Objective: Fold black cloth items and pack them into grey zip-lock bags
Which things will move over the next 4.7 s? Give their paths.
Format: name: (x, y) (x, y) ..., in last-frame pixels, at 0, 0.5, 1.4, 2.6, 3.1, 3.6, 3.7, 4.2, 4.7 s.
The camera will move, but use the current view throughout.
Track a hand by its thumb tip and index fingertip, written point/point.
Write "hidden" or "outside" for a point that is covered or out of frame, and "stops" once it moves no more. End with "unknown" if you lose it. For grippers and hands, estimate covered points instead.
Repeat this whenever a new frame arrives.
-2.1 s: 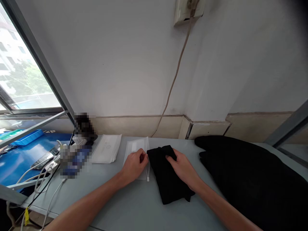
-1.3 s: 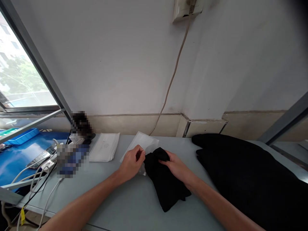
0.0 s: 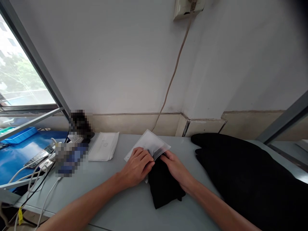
black cloth item: (164, 182) (168, 183) (158, 159) (161, 148) (162, 146) (165, 151) (165, 153) (162, 166) (162, 166)
frosted grey ROCKBROS zip-lock bag: (147, 150) (148, 157) (137, 149) (144, 154) (144, 154) (147, 158) (148, 161) (148, 169) (152, 168)
left hand: (153, 162)/(154, 166) (147, 153)/(145, 145) (143, 147)/(140, 146) (146, 148)/(143, 147) (146, 147)/(142, 145) (148, 149)/(146, 149) (145, 145)/(146, 151) (145, 146)/(146, 155) (149, 151)/(152, 155)
right hand: (157, 154)/(152, 150) (158, 149)/(156, 146) (157, 162)/(158, 155) (163, 145)/(163, 146) (162, 148)/(160, 138) (158, 154)/(155, 146) (157, 157)/(155, 148) (152, 176)/(147, 161) (155, 160)/(152, 155)

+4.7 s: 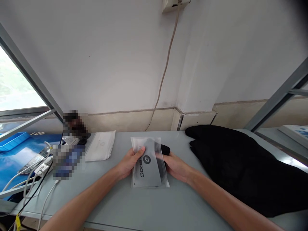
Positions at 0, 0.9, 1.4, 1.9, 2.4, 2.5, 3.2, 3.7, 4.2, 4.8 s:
black cloth item: (158, 160) (150, 164) (146, 158) hidden hidden hidden hidden hidden hidden hidden
frosted grey ROCKBROS zip-lock bag: (149, 163) (150, 162) (146, 156) (142, 154) (139, 152) (143, 148) (149, 170) (153, 163) (148, 196) (159, 155)
left hand: (145, 147)/(148, 151) (150, 153)/(149, 152) (146, 149)/(143, 147) (140, 143)/(138, 146) (134, 140)/(133, 141) (133, 140)/(132, 141) (142, 152)/(133, 155) (141, 148)/(141, 143) (151, 156)/(148, 160) (136, 143)/(134, 146)
right hand: (151, 155)/(148, 151) (150, 156)/(148, 153) (154, 144)/(155, 144) (156, 143)/(154, 149) (153, 149)/(155, 150) (158, 142)/(160, 144) (156, 158)/(162, 158) (160, 142)/(161, 146) (148, 158)/(152, 164) (172, 133)/(173, 139)

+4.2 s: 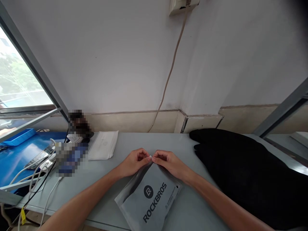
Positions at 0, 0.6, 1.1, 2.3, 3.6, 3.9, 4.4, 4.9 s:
frosted grey ROCKBROS zip-lock bag: (150, 198) (163, 159) (143, 152) (140, 159) (122, 148) stops
frosted grey ROCKBROS zip-lock bag: (103, 145) (103, 145) (103, 145) (103, 145) (103, 145) (105, 144) (136, 163) (143, 165)
left hand: (154, 158)/(150, 161) (139, 144)/(137, 146) (141, 145)/(143, 145) (147, 157)/(149, 146) (112, 140)/(111, 142) (114, 139)/(112, 142) (143, 149)/(140, 158) (150, 153)/(143, 161)
right hand: (151, 159)/(154, 165) (176, 135)/(176, 141) (152, 156)/(156, 157) (151, 159)/(153, 166) (146, 173)/(142, 157) (146, 172)/(141, 157) (149, 158)/(142, 156) (148, 160)/(152, 166)

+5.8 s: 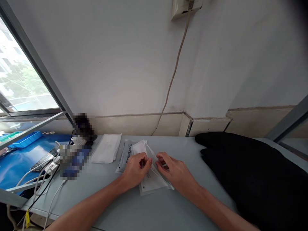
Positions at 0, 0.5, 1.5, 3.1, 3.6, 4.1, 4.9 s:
frosted grey ROCKBROS zip-lock bag: (150, 170) (149, 169) (151, 157) (163, 166) (152, 157) (140, 147) (132, 148)
left hand: (151, 159)/(144, 167) (151, 159)/(145, 167) (141, 145)/(143, 146) (168, 186)/(162, 153) (151, 156)/(149, 144) (132, 136)/(136, 139) (131, 138)/(126, 137)
right hand: (159, 162)/(157, 161) (158, 165)/(157, 167) (163, 154)/(159, 153) (155, 172)/(151, 164) (165, 154)/(160, 154) (165, 151)/(163, 151) (158, 160)/(157, 162)

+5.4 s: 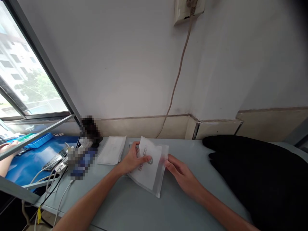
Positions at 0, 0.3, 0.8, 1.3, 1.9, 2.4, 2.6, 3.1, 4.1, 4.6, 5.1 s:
frosted grey ROCKBROS zip-lock bag: (149, 166) (153, 168) (150, 164) (151, 170) (150, 175) (151, 172) (152, 166) (146, 164) (112, 151) stops
black cloth item: (259, 178) (259, 178) (259, 178) (259, 178) (259, 178) (259, 178) (259, 178) (259, 178) (259, 178) (259, 178) (258, 188)
left hand: (150, 155)/(144, 145) (150, 154)/(149, 147) (146, 151)/(147, 143) (147, 156)/(146, 140) (143, 147)/(146, 147) (142, 145)/(144, 140) (144, 147)/(145, 145) (140, 148)/(143, 142) (123, 141)/(124, 140) (128, 144)/(128, 142) (136, 146)/(139, 141)
right hand: (164, 160)/(156, 162) (170, 152)/(170, 157) (169, 153)/(168, 155) (167, 155)/(164, 153) (165, 158)/(161, 154) (165, 157)/(163, 151) (166, 155)/(165, 148) (163, 160)/(163, 149) (209, 138)/(210, 140) (239, 138)/(241, 137) unknown

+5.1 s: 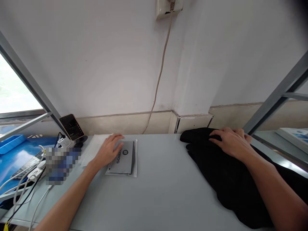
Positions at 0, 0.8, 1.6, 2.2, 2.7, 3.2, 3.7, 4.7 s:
black cloth item: (218, 170) (214, 185) (159, 179) (159, 160) (156, 155) (159, 158) (166, 185) (171, 194)
left hand: (121, 144)/(124, 139) (151, 174)/(150, 145) (155, 179)/(153, 170) (157, 191)/(156, 166) (140, 162)/(147, 157) (139, 175)/(155, 172) (150, 165)/(156, 162) (153, 174)/(153, 167)

